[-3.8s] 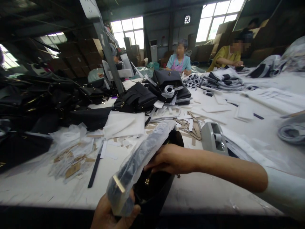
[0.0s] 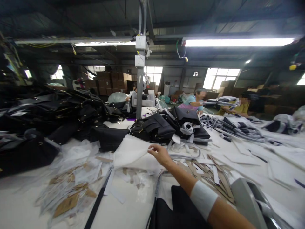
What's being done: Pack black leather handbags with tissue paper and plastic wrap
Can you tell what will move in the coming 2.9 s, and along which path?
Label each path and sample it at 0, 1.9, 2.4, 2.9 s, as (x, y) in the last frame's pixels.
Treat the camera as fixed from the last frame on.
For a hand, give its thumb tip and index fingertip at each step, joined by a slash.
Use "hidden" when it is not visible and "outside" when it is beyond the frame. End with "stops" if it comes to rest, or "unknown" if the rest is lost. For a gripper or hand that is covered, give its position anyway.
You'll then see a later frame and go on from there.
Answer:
black leather handbag: (179, 213) (179, 213) (179, 213) outside
white tissue paper sheet: (133, 153) (136, 154) (134, 155) (144, 168)
right hand: (149, 150)/(149, 149) (150, 168)/(149, 161) (150, 163)/(151, 159) (177, 157)/(173, 156)

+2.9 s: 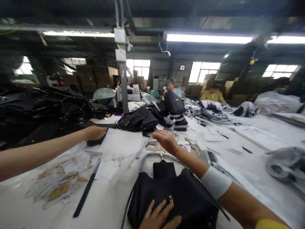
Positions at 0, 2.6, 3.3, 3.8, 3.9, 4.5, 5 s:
white tissue paper sheet: (123, 146) (180, 197) (171, 194) (187, 163) stops
left hand: (168, 223)/(181, 219) outside (172, 226)/(176, 200) (166, 206)/(170, 195) (170, 200)/(171, 194) (182, 203)/(180, 208) (178, 204)/(181, 193)
right hand: (153, 139)/(151, 138) (169, 217)/(167, 188) outside/(170, 189) (198, 182)/(185, 175) (198, 182)/(186, 175) (199, 184)/(185, 178) (199, 185)/(185, 181)

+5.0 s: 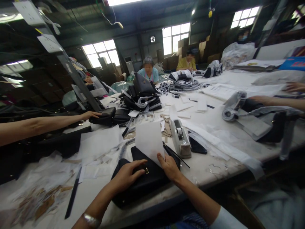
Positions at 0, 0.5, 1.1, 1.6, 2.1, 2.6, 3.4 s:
white tissue paper sheet: (150, 140) (152, 153) (141, 170) (142, 170) (141, 168) (142, 170) (143, 170)
left hand: (144, 172)/(149, 163) (136, 196)/(150, 181) (142, 206)/(148, 198) (143, 188)/(146, 173) (144, 185)/(147, 170) stops
right hand: (158, 152)/(152, 152) (151, 173)/(141, 161) (146, 200)/(139, 174) (153, 171)/(147, 163) (153, 174)/(146, 165) (154, 174)/(144, 167) (154, 177)/(146, 173)

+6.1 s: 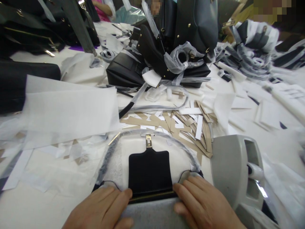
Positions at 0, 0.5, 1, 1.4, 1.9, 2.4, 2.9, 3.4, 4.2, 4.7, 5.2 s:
black leather handbag: (152, 207) (151, 206) (152, 218) (152, 218) (152, 218) (152, 218) (152, 218) (151, 205) (152, 219) (150, 224) (150, 216)
white tissue paper sheet: (152, 215) (151, 210) (153, 223) outside outside outside outside outside outside stops
right hand: (175, 206)/(172, 192) (167, 187)/(159, 181) (167, 189)/(159, 182) (165, 198)/(159, 184) outside/(159, 200) (180, 192)/(180, 183) (185, 166)/(182, 167) (154, 162)/(158, 147) outside outside outside

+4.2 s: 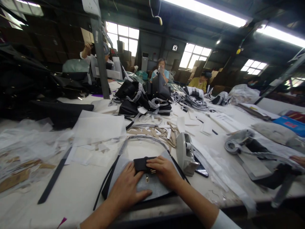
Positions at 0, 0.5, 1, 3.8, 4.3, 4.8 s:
folded white foam strip: hidden hidden hidden (187, 129) (183, 122) (150, 143)
left hand: (148, 193)/(147, 169) (144, 187)/(144, 182) (144, 192)/(151, 188) unknown
right hand: (154, 168)/(145, 166) (150, 176)/(142, 171) (149, 179)/(142, 173) (193, 128)/(195, 126) (186, 126)/(187, 124) (179, 146)/(169, 139)

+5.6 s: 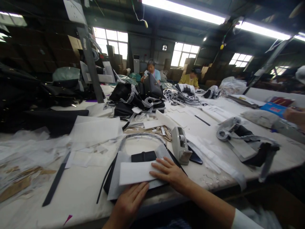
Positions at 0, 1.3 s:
left hand: (140, 194)/(149, 186) (141, 183)/(152, 173)
right hand: (162, 177)/(150, 174) (170, 177)/(164, 164)

